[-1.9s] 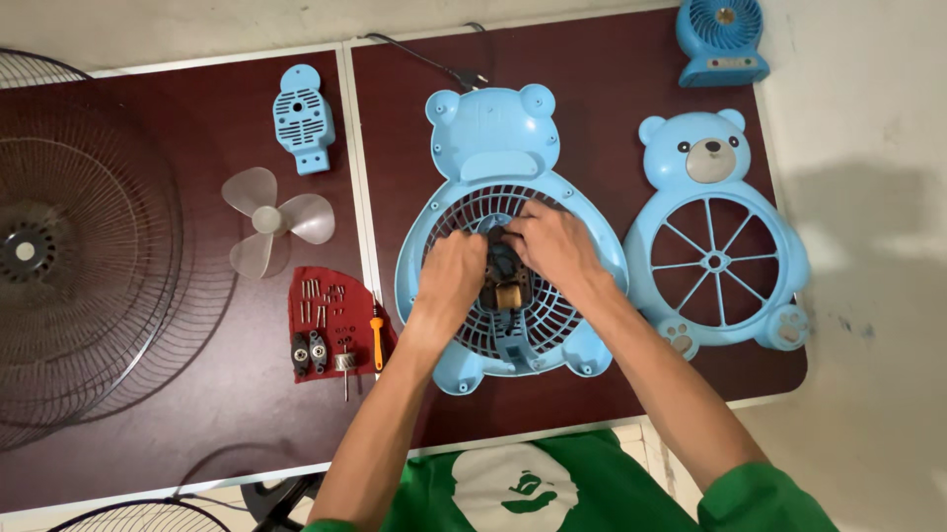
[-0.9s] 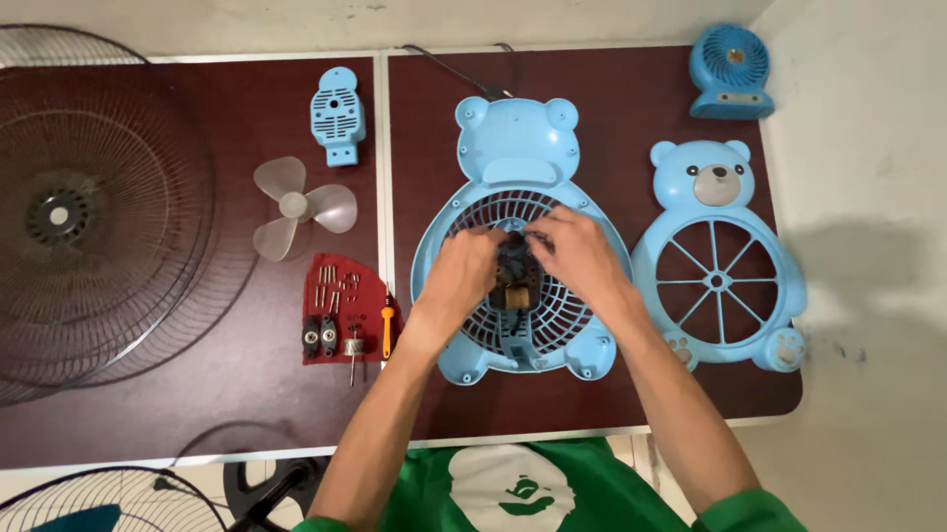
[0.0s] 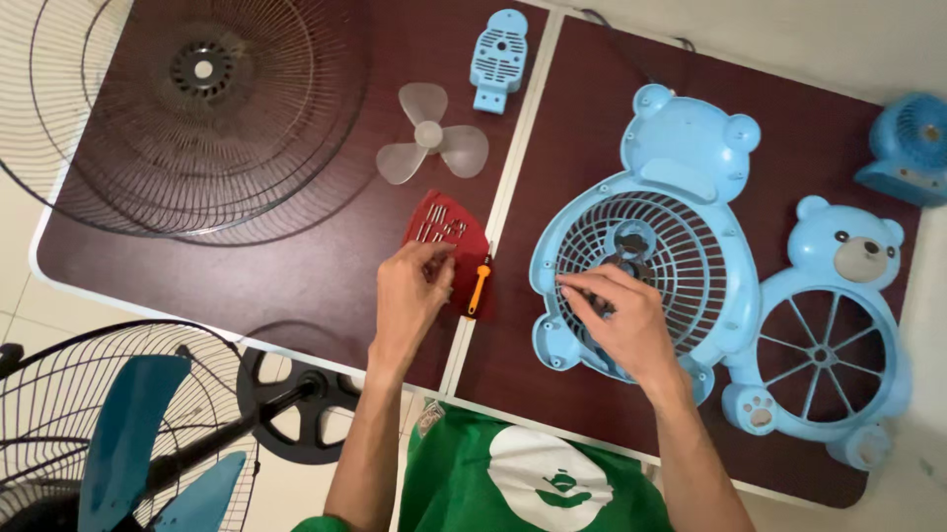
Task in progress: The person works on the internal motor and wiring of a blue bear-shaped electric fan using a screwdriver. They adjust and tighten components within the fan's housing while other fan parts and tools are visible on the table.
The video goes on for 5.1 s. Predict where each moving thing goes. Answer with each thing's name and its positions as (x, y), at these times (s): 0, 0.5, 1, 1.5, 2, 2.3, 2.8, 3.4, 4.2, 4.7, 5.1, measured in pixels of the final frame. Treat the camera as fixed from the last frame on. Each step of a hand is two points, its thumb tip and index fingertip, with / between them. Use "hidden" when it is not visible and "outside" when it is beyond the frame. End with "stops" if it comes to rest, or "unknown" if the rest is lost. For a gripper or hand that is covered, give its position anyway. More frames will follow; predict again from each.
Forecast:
orange and black screwdriver: (481, 281) (481, 281) (481, 281) (481, 281) (481, 281) (481, 281) (481, 281) (481, 281) (481, 273) (504, 257) (592, 288)
small metal screw: hidden hidden hidden (580, 279) (625, 297) (626, 292) (627, 284) hidden hidden hidden hidden
left hand: (448, 261)/(448, 247) (451, 252)/(453, 240) (467, 246)/(467, 237) (571, 284)/(574, 260) (621, 303)/(619, 287) (623, 259)/(634, 250) (628, 290)/(630, 280) (474, 259)/(472, 264) (491, 272)/(485, 263) (504, 252)/(498, 238) (595, 274)/(591, 257)
right hand: (564, 295)/(560, 275) (560, 286)/(555, 266) (564, 287)/(558, 268) (589, 299)/(593, 277) (629, 307)/(634, 294) (673, 288)/(678, 273) (630, 294)/(637, 280) (589, 300)/(586, 283) (581, 306)/(580, 289) (560, 305)/(560, 273) (582, 319)/(593, 292)

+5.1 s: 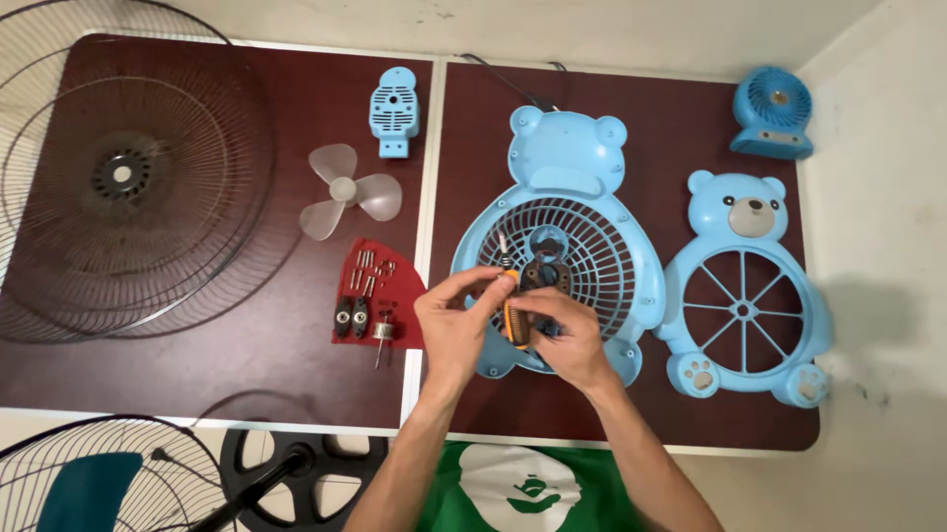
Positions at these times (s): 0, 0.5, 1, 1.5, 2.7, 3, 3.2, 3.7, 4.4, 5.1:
orange and black screwdriver: (512, 296) (659, 294) (638, 293) (627, 290) (611, 297) (606, 290) (610, 260) (590, 229) (574, 227) (572, 228)
left hand: (508, 282)/(502, 268) (554, 305)/(551, 289) (570, 305)/(567, 289) (561, 299)/(556, 285) (547, 296)/(545, 281) (545, 293)/(548, 282) (552, 266)/(554, 256) (542, 238)/(553, 231) (524, 235)/(529, 230) (519, 242)/(527, 234)
right hand: (514, 327)/(513, 299) (706, 310)/(674, 281) (677, 304)/(646, 282) (663, 302)/(632, 279) (627, 309)/(608, 286) (626, 301)/(604, 282) (620, 267)/(605, 249) (591, 232)/(582, 217) (572, 234)/(571, 218) (570, 236)/(567, 218)

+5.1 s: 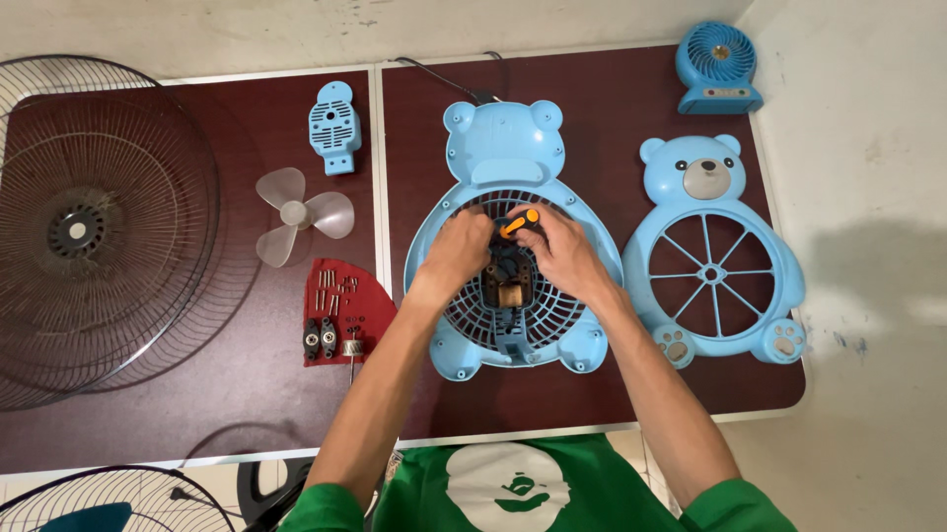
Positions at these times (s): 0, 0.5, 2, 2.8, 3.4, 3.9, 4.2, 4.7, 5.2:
orange and black screwdriver: (516, 223) (515, 224) (512, 230) (513, 228) (512, 229) (519, 225) (532, 235) (561, 233) (558, 238)
left hand: (477, 244)/(484, 235) (484, 254)/(487, 241) (485, 256)/(496, 233) (484, 255)/(489, 245) (480, 247)/(487, 238) (483, 249)/(493, 234) (498, 266)/(495, 243) (500, 310)/(509, 254) (505, 306)/(508, 282)
right hand: (517, 231)/(511, 213) (518, 233)/(513, 214) (517, 239)/(507, 218) (517, 239)/(510, 215) (516, 237)/(512, 216) (518, 234)/(519, 210) (532, 248)/(534, 223) (562, 238)/(562, 222) (559, 243)/(561, 229)

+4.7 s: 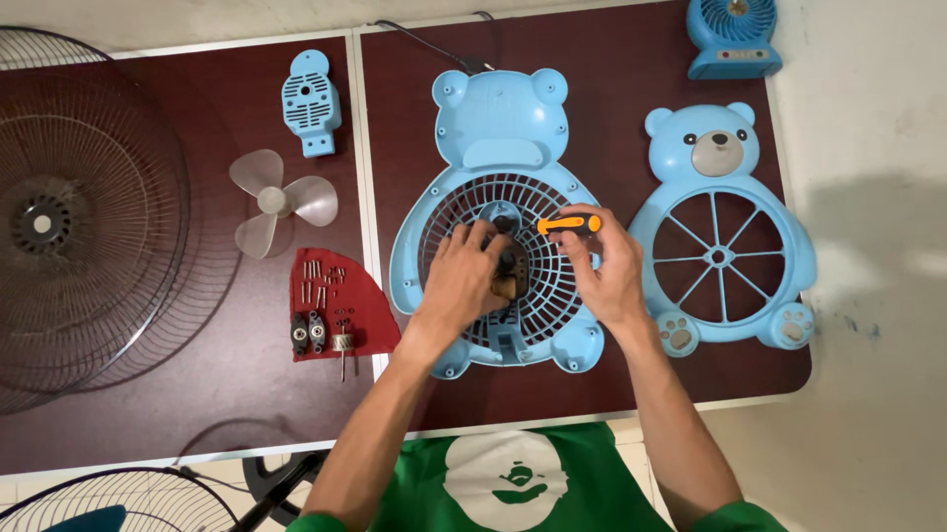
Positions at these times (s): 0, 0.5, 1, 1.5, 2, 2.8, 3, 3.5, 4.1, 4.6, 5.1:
orange and black screwdriver: (562, 225) (559, 229) (554, 232) (557, 226) (554, 225) (568, 228) (579, 232) (571, 242) (568, 245) (566, 244) (557, 233)
small metal screw: hidden hidden hidden hidden hidden hidden (519, 245) (508, 253) (505, 256) (504, 253) (502, 235)
left hand: (496, 299)/(506, 242) (501, 298)/(505, 274) (491, 259)/(497, 251) (489, 249)/(485, 254) (500, 252)/(495, 259) (511, 247)/(511, 237) (515, 248)/(508, 244) (499, 263)/(501, 245) (497, 261)/(499, 246) (495, 260)/(498, 245) (492, 246)/(500, 220)
right hand: (563, 231)/(564, 212) (559, 235)/(562, 219) (551, 242)/(557, 219) (558, 235)/(562, 213) (551, 234)/(556, 212) (569, 235)/(570, 214) (585, 236)/(583, 214) (589, 249)/(579, 227) (588, 252)/(574, 231) (584, 252)/(575, 226) (568, 242)/(562, 204)

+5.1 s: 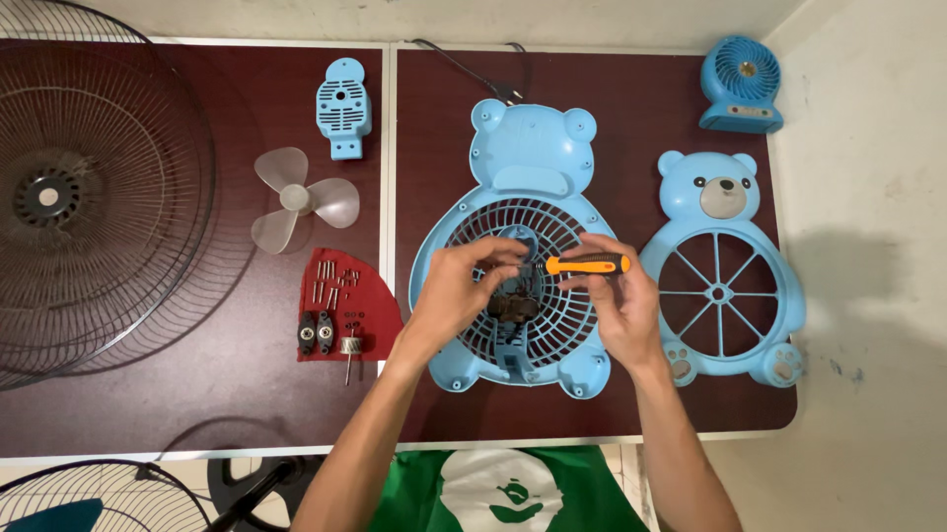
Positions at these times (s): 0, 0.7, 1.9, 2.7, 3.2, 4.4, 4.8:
orange and black screwdriver: (579, 265) (580, 238) (590, 224) (516, 239) (518, 237) stops
dark fan motor with copper coil: (512, 307) (512, 307) (512, 307) (512, 307) (512, 307) (519, 302) (511, 278)
left hand: (513, 271)/(523, 247) (525, 253)/(535, 223) (511, 244)/(510, 238) (490, 252)/(494, 246) (494, 252)/(496, 246) (504, 311)/(506, 284) (503, 286)/(490, 266)
right hand: (590, 275)/(585, 237) (586, 245)/(590, 218) (576, 228)/(572, 219) (525, 252)/(511, 237) (529, 246)/(517, 237) stops

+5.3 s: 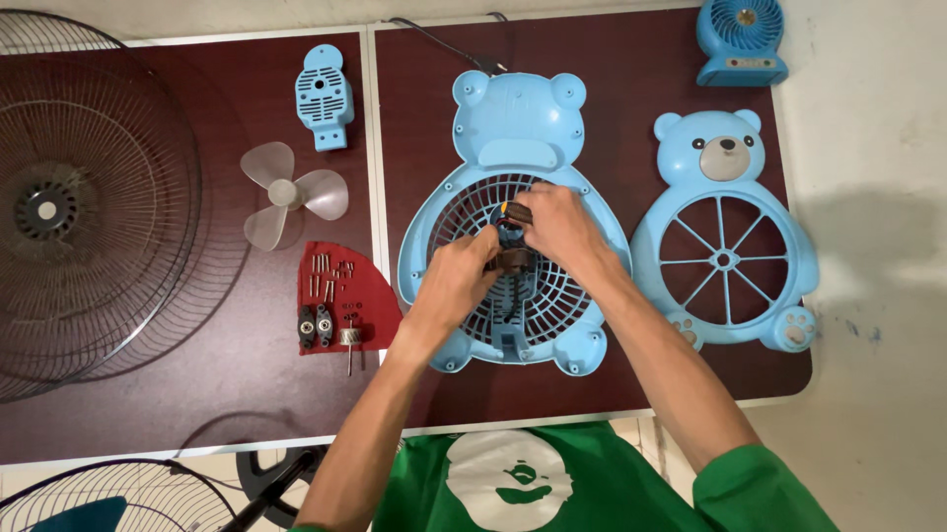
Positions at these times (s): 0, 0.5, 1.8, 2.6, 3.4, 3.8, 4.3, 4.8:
left hand: (498, 271)/(486, 249) (503, 277)/(485, 243) (492, 270)/(484, 239) (493, 258)/(481, 236) (499, 303)/(502, 276) (508, 299)/(506, 274) (510, 269)/(486, 266) (481, 274)/(477, 258)

